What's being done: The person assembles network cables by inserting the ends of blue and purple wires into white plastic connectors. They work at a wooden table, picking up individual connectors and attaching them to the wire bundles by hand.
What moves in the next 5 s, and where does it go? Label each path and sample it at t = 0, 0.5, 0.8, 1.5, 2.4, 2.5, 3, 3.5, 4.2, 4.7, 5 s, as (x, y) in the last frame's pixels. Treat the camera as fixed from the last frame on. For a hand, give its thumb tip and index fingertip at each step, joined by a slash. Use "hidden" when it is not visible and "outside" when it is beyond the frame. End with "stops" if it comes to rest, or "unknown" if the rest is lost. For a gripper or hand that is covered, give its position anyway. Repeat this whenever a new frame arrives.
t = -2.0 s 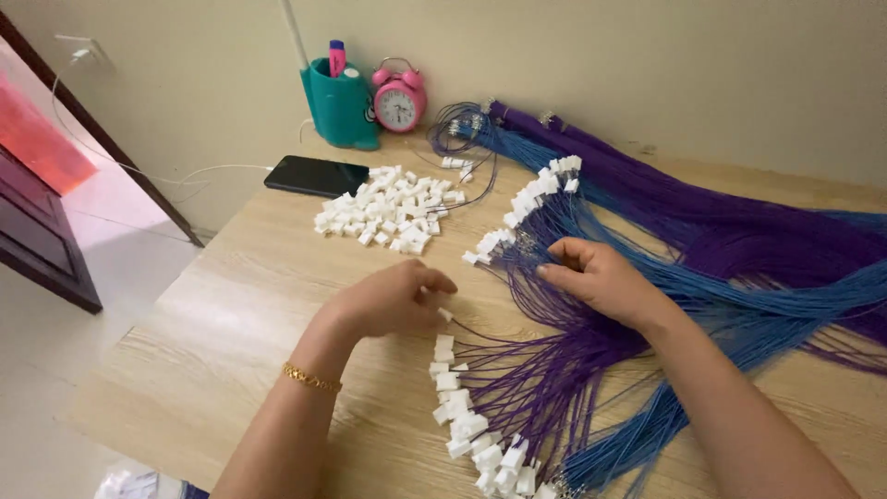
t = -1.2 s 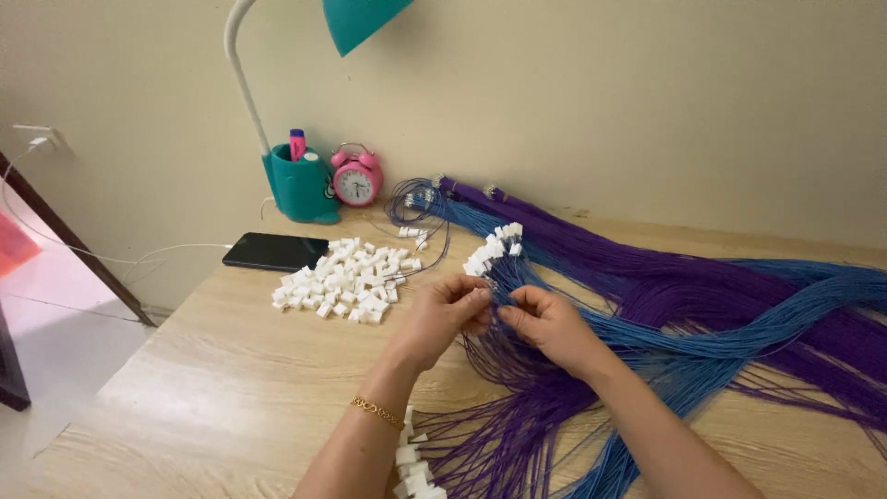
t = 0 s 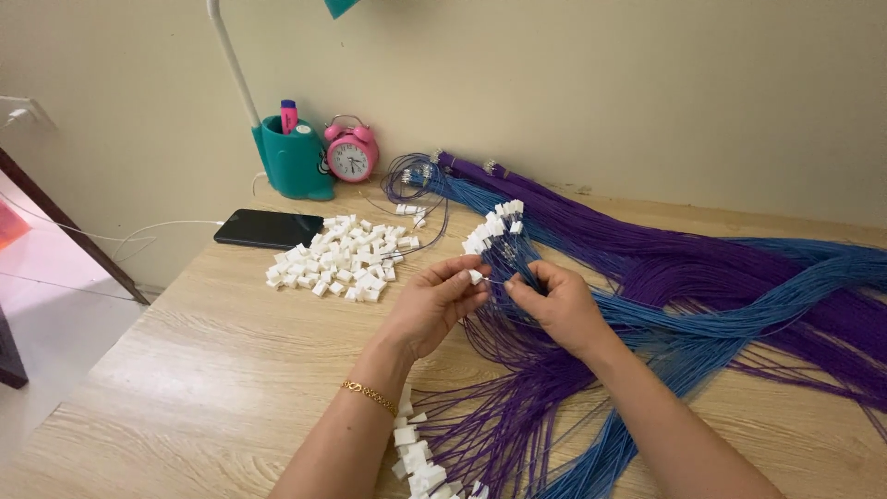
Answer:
left hand: (470, 274)/(479, 260) (467, 275)/(477, 258) (467, 275)/(477, 257) (472, 267)/(479, 276) (481, 270)/(475, 283) (482, 271)/(476, 283) (482, 271)/(478, 281) (486, 277)/(483, 275) (473, 275)/(468, 269) (495, 281)/(492, 279) (491, 281)/(492, 283)

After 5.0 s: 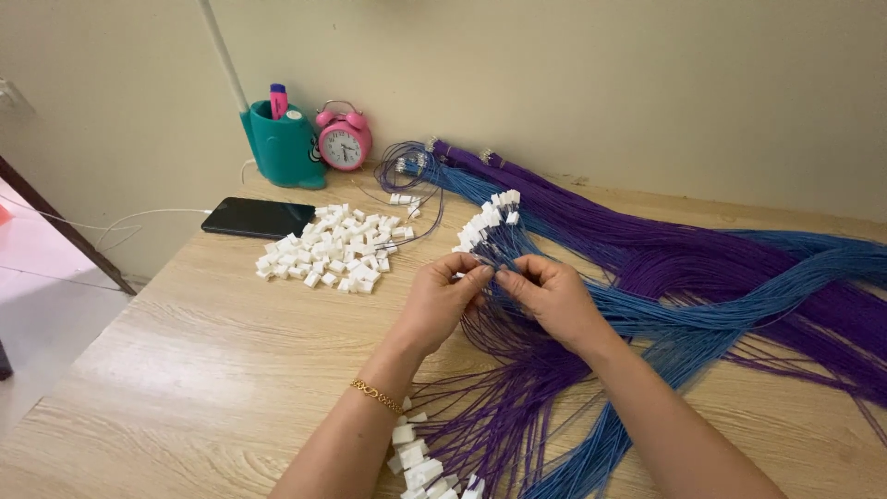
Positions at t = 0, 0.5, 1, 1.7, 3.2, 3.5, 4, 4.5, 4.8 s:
white connector on purple wire: (406, 403) (406, 403) (406, 403) (404, 336) (470, 272) (474, 273) (476, 275) (461, 272) (464, 272)
left hand: (488, 271)/(489, 274) (481, 266)/(484, 265) (420, 336)/(428, 312) (400, 345)/(407, 326) (460, 257)/(469, 271) (468, 259)/(469, 275) (474, 261)/(470, 277) (464, 250)/(461, 238) (466, 252)/(469, 251)
right hand: (500, 276)/(503, 286) (511, 258)/(512, 270) (508, 266)/(516, 281) (502, 275)/(507, 282) (504, 275)/(507, 291) (503, 276)/(508, 292) (498, 279)/(500, 293) (507, 270)/(509, 280) (495, 275)/(494, 282)

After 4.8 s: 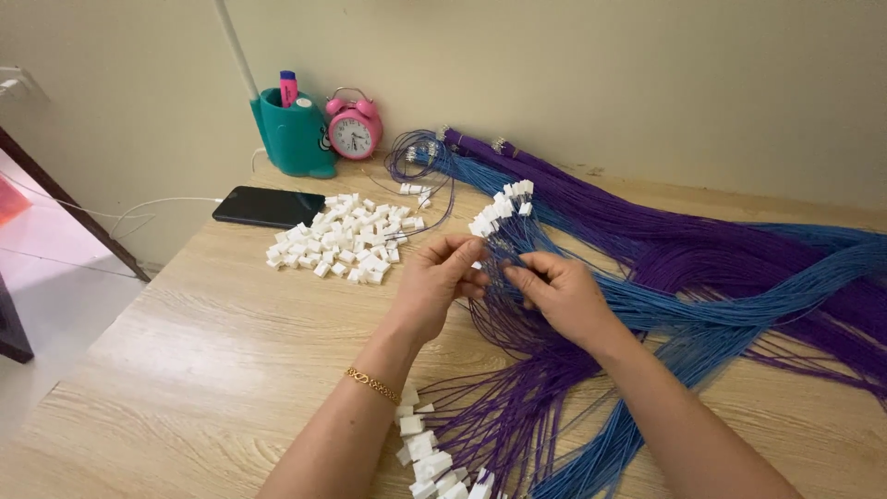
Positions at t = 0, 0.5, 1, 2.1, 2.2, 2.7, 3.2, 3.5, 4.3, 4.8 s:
white connector on purple wire: (409, 395) (409, 395) hidden (469, 257) (471, 258) (472, 260) (470, 258) (475, 260) (482, 265) (484, 266)
left hand: (479, 243)/(482, 242) (450, 303)/(450, 276) (432, 402)/(419, 385) (461, 257)/(468, 245) (463, 258)/(471, 243) (460, 250)/(468, 238) (470, 261)/(469, 230) (477, 265)/(475, 233) (485, 270)/(482, 242) (488, 271)/(485, 244)

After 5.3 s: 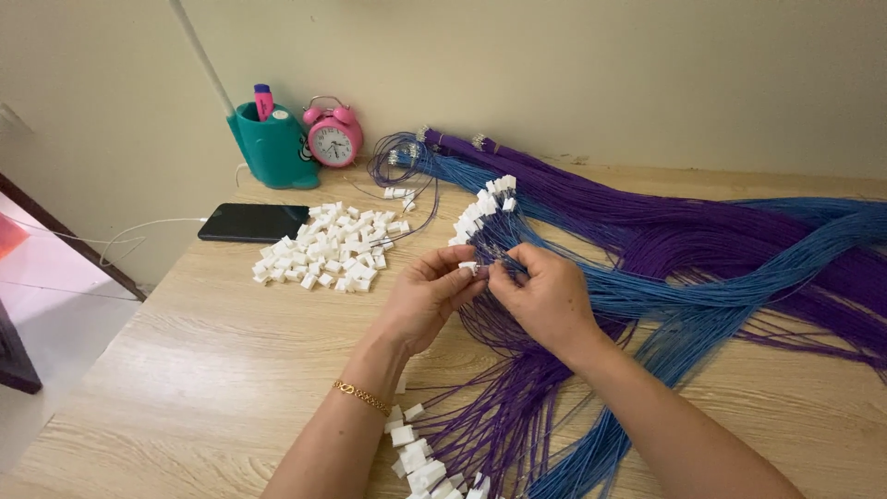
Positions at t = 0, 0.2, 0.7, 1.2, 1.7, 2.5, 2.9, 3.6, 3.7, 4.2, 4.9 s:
white connector on purple wire: (468, 268) (470, 271) (469, 271) (469, 270) (471, 270) (440, 266) hidden hidden hidden hidden hidden
white connector on purple wire: (396, 383) (396, 383) (396, 383) (396, 383) (396, 383) (396, 383) (396, 383) (396, 383) (396, 383) (399, 365) (455, 265)
left hand: (471, 272)/(472, 253) (474, 275)/(476, 258) (473, 276)/(475, 259) (476, 276)/(475, 257) (476, 276)/(475, 255) (469, 257)/(471, 249) (468, 259)/(472, 253) (440, 296)/(438, 264) (410, 336)/(415, 307) (398, 377)/(402, 362) (446, 267)/(451, 257)
right hand: (496, 264)/(500, 275) (495, 268)/(500, 275) (489, 272)/(496, 279) (490, 270)/(497, 278) (488, 273)/(495, 281) (483, 265)/(503, 294) (486, 268)/(498, 298) (489, 272)/(495, 268) (488, 276)/(493, 268) stops

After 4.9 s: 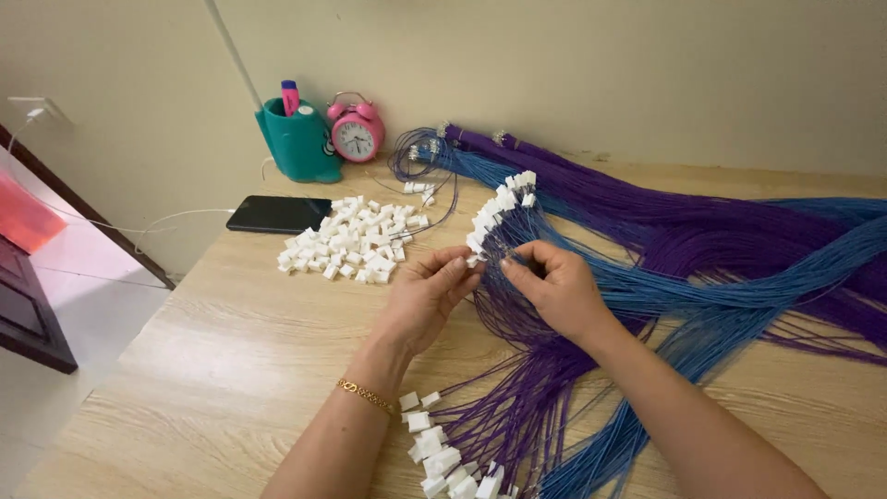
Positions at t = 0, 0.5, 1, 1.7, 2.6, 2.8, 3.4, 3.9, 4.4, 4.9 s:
white connector on purple wire: (473, 259) (471, 264) (473, 266) (475, 271) (482, 275) (481, 273) hidden hidden hidden hidden
white connector on purple wire: (430, 399) (430, 399) (430, 399) (430, 399) (430, 399) (430, 399) (430, 399) (430, 399) (432, 346) (434, 296)
left hand: (464, 261)/(468, 251) (468, 268)/(470, 246) (461, 256)/(475, 256) (466, 257)/(477, 263) (477, 264)/(484, 269) (477, 263)/(480, 269) (485, 266)/(488, 257) (460, 321)/(464, 297) (445, 406)/(439, 397) (434, 284)/(442, 281)
right hand: (504, 261)/(506, 269) (508, 267)/(508, 272) (509, 269)/(512, 275) (505, 272)/(510, 276) (502, 275)/(504, 282) (506, 272)/(506, 278) (500, 275)/(501, 288) (502, 273)/(508, 276) (501, 278)/(504, 278) (510, 263)/(511, 273)

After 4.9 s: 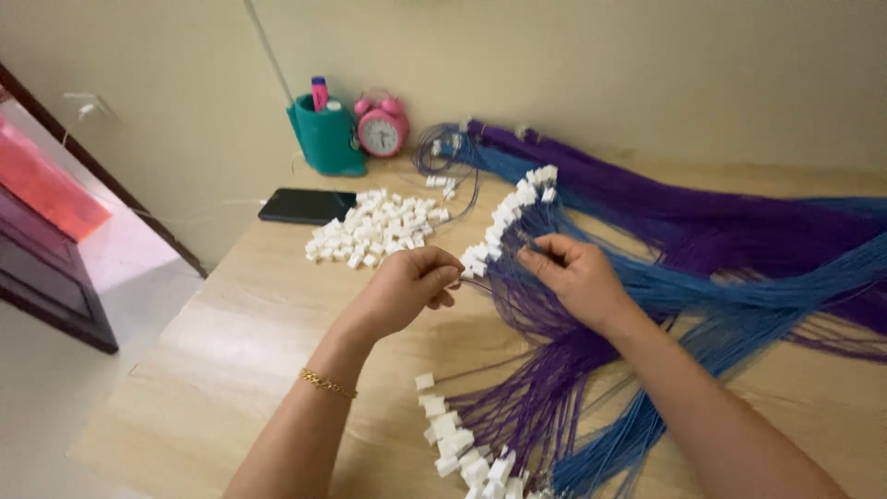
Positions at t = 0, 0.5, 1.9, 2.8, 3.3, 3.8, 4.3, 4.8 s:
white connector on purple wire: (453, 283) (485, 252) (491, 260) (498, 266) (500, 270) (476, 255) hidden hidden
left hand: (453, 271)/(461, 269) (477, 255)/(487, 240) (485, 264)/(492, 249) (494, 265)/(498, 257) (498, 269)/(502, 260) (501, 257)/(501, 243) (503, 257)/(506, 257) (452, 322)/(458, 290)

